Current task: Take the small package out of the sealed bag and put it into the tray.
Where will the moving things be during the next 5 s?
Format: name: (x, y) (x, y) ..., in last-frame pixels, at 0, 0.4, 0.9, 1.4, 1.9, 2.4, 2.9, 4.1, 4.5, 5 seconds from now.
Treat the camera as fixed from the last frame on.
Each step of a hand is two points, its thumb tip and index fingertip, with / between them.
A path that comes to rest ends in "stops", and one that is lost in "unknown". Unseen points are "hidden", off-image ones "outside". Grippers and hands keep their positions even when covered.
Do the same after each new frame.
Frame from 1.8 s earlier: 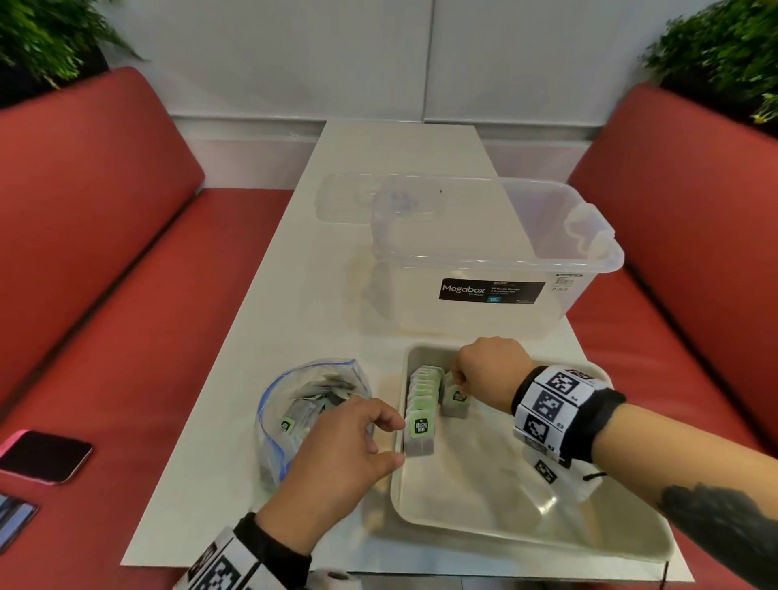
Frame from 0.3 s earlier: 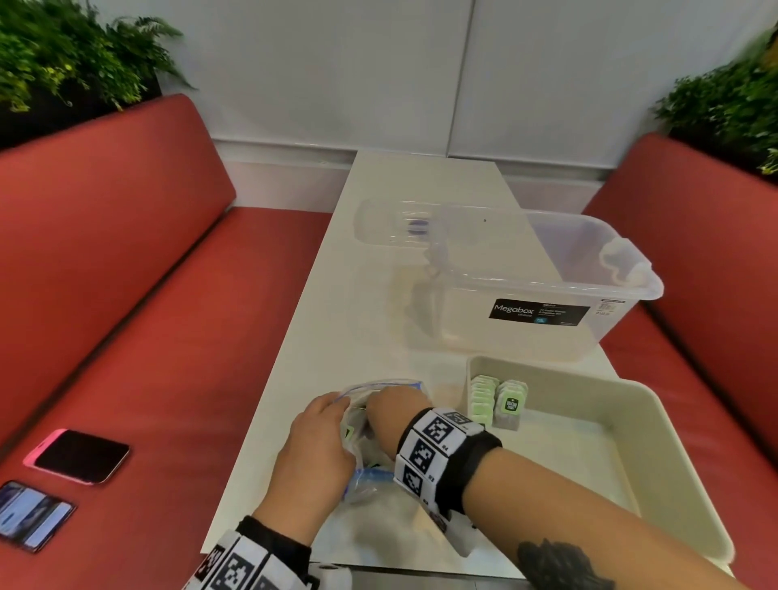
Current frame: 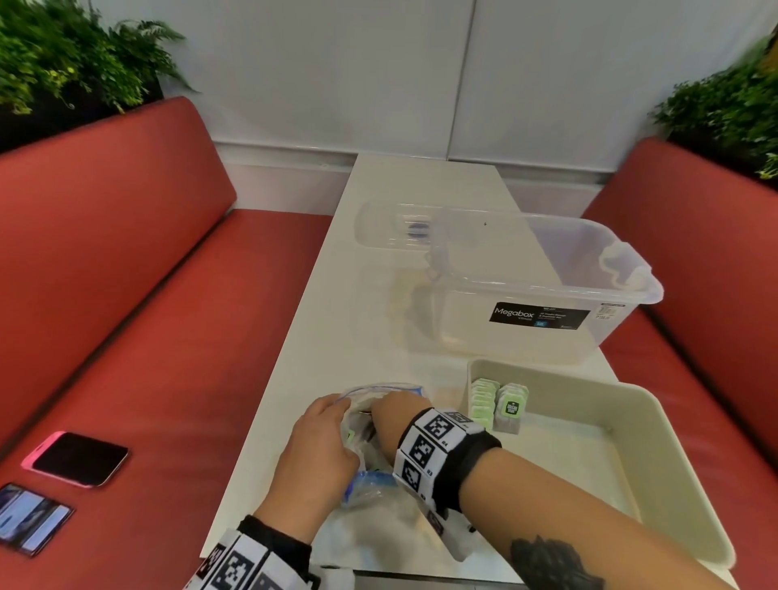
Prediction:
clear zip bag with blue seal: (372, 455) (371, 452) (409, 429) stops
small green-labelled packet: hidden hidden (389, 379) (428, 364) (465, 361) (481, 346) (528, 362) (526, 414) (521, 416) (562, 417)
small green-labelled packet: hidden hidden (376, 386) (368, 376) (419, 389) (462, 389) (492, 409) (525, 468) (520, 456) (492, 389)
left hand: (341, 446)/(353, 387) (343, 444)/(349, 386) (385, 387)/(388, 395) (357, 372)/(365, 368) (417, 394)/(427, 397) (453, 384)/(460, 386) (485, 396)/(479, 400) (517, 465)/(524, 466) (518, 452)/(526, 450) (484, 381)/(493, 373)
right hand: (384, 437)/(385, 419) (380, 428)/(382, 419) (376, 415)/(381, 387) (425, 374)/(420, 352) (446, 334)/(435, 338) (463, 346)/(463, 323) (499, 350)/(487, 347) (524, 404)/(521, 402) (517, 402)/(517, 393) (490, 404)/(491, 383)

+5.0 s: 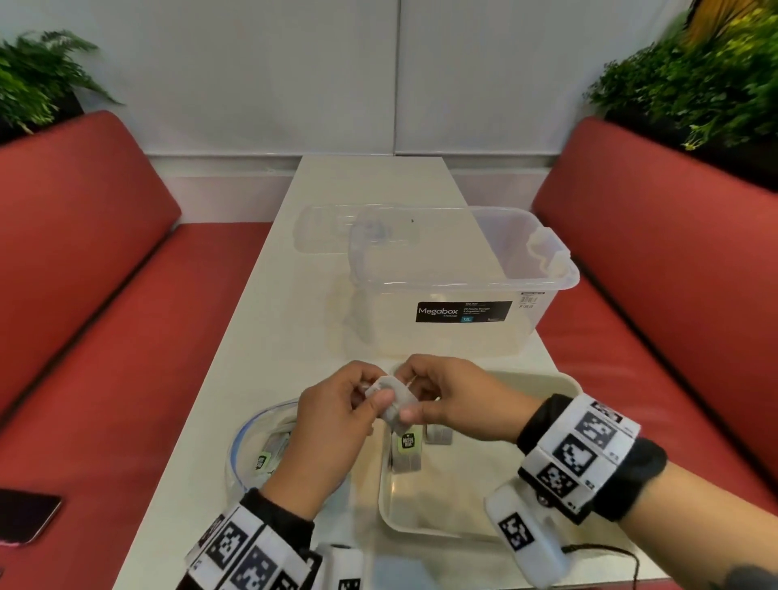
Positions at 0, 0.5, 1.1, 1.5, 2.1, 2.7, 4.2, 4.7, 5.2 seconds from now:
clear zip bag with blue seal: (265, 450) (265, 450) (265, 450) (265, 450) (265, 450) (265, 450) (246, 494) (266, 466) (266, 466)
small green-labelled packet: (394, 400) (404, 393) (399, 372) (419, 387) (439, 431) stops
small green-labelled packet: hidden hidden hidden hidden hidden hidden hidden (266, 401) (325, 403)
small green-labelled packet: hidden hidden hidden hidden hidden hidden hidden (263, 405) (310, 428)
left hand: (388, 392)/(391, 384) (389, 376)/(400, 356) (399, 384)/(383, 346) (417, 403)/(401, 354) (410, 536)/(404, 476) (413, 536)/(407, 494) (228, 489)/(246, 419) (223, 395)/(260, 400) (316, 397)/(325, 376)
right hand: (393, 416)/(394, 394) (395, 381)/(388, 388) (401, 361)/(407, 364) (416, 375)/(420, 371) (444, 416)/(439, 411) (462, 454)/(439, 449) (282, 434)/(282, 437) (270, 405)/(250, 389) (329, 380)/(317, 361)

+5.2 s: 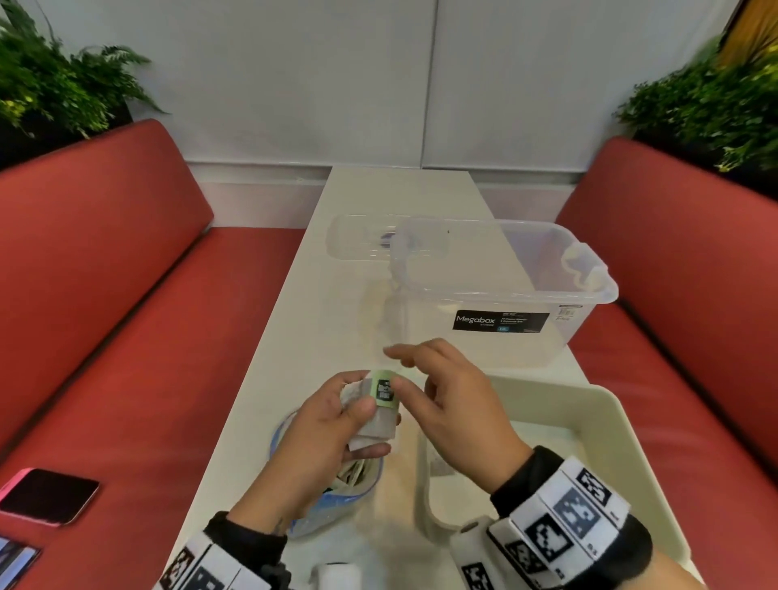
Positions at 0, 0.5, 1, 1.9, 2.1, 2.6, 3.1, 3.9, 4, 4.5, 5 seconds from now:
small green-labelled packet: (382, 399) (455, 386) (475, 408) (478, 438) (475, 439) (472, 434) (489, 437) hidden hidden hidden hidden
small green-labelled packet: (365, 423) (391, 406) (452, 421) (426, 458) (429, 464) (425, 459) (441, 440) (484, 432) (486, 437) (477, 445) (474, 441)
left hand: (371, 394)/(379, 375) (390, 378)/(409, 377) (466, 395)/(478, 401) (431, 429)/(453, 428) (440, 437)/(458, 432) (430, 434)/(449, 427) (446, 414)/(441, 372) (455, 460)/(452, 421) (458, 495)/(455, 450) (461, 520)/(455, 488) (463, 519)/(455, 490)
right hand: (388, 377)/(376, 359) (447, 365)/(448, 364) (460, 387)/(463, 381) (484, 426)/(481, 411) (498, 441)/(481, 441) (494, 461)/(476, 456) (441, 430)/(435, 407) (487, 417)/(481, 409) (491, 427)/(482, 421) (479, 434)/(475, 419) (492, 464)/(472, 466)

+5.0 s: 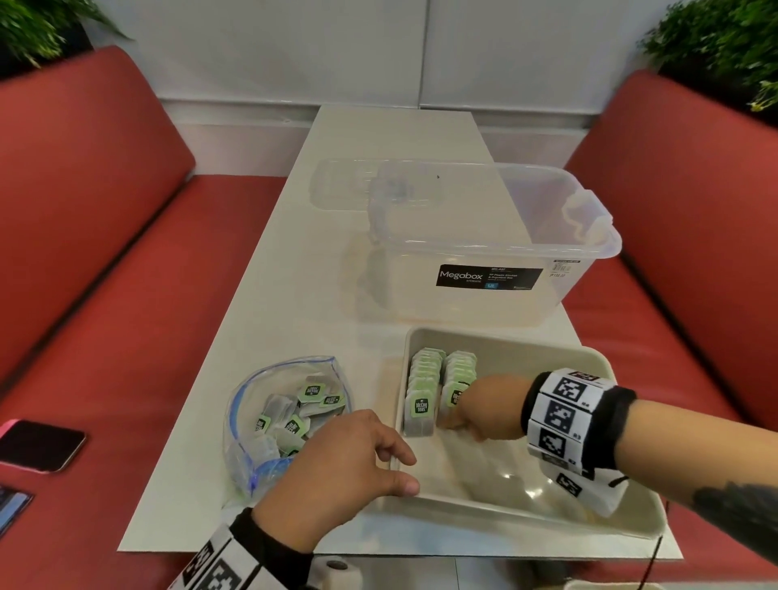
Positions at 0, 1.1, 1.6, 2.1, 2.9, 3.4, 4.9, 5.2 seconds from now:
small green-labelled packet: hidden hidden hidden (372, 412) (438, 362) (461, 410) (451, 412) (453, 414)
small green-labelled packet: hidden hidden hidden (355, 428) (422, 430) (399, 466) (405, 438) (434, 367)
left hand: (428, 486)/(423, 456) (314, 398)/(329, 379) (302, 381)/(319, 380) (360, 408)/(368, 387) (429, 395)/(468, 357) (406, 437)/(431, 412) (408, 432)/(421, 390) (455, 371)/(457, 332)
right hand: (469, 426)/(449, 427) (462, 447)/(442, 418) (444, 379)/(427, 363) (371, 392)/(351, 387) (441, 339)/(436, 338) (466, 401)/(457, 392) (455, 428)/(438, 409) (436, 382)/(463, 380)

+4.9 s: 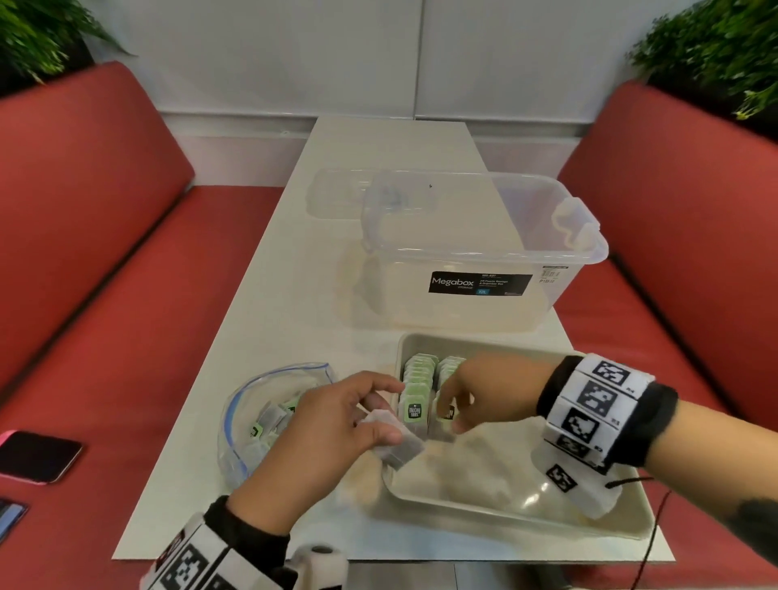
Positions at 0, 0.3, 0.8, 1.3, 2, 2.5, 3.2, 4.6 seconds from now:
small green-labelled packet: (395, 440) (422, 370) (475, 343) (501, 353) (486, 383) (487, 386) (487, 365) (483, 379)
left hand: (399, 435)/(410, 393) (443, 374)/(444, 335) (463, 341)/(464, 340) (443, 381)/(445, 349) (415, 445)/(412, 414) stops
right hand: (446, 431)/(430, 413) (424, 385)/(451, 382) (474, 369)/(486, 343) (505, 338)/(506, 336) (491, 365)/(487, 363) (491, 367)/(489, 365) (486, 352)/(494, 346) (488, 362)/(489, 336)

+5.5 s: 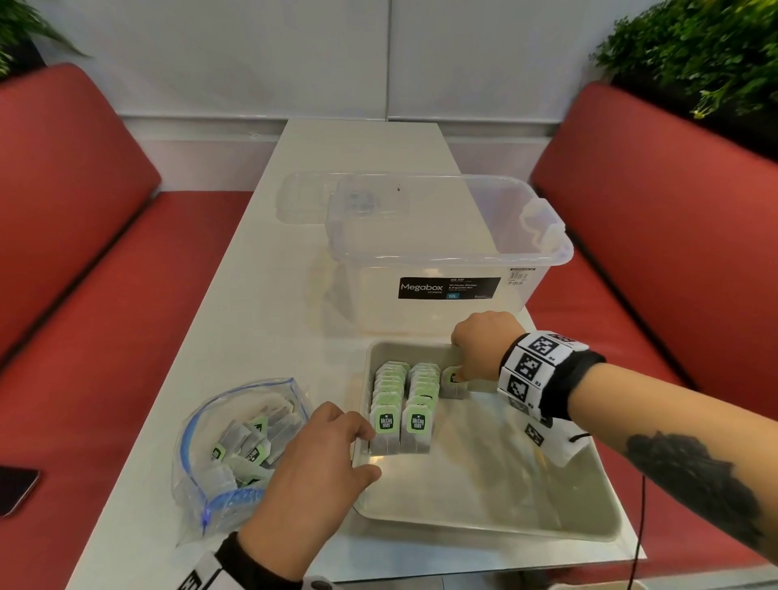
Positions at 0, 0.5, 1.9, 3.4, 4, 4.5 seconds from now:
clear zip bag with blue seal: (238, 454) (238, 454) (219, 471) (224, 448) stops
small green-labelled packet: hidden hidden hidden (384, 342) (457, 355) (456, 384)
bunch of green-labelled packets: hidden hidden (233, 402) (324, 395) (370, 426) (374, 447)
left hand: (385, 460)/(381, 427) (216, 445)/(231, 437) (192, 426)/(205, 391) (320, 367)/(343, 358) (367, 406)/(386, 395) (372, 425)/(389, 417)
right hand: (455, 369)/(468, 350) (341, 353)/(350, 338) (242, 398)/(259, 393) (380, 331)/(380, 329) (461, 344)/(457, 343) (464, 366)/(460, 368)

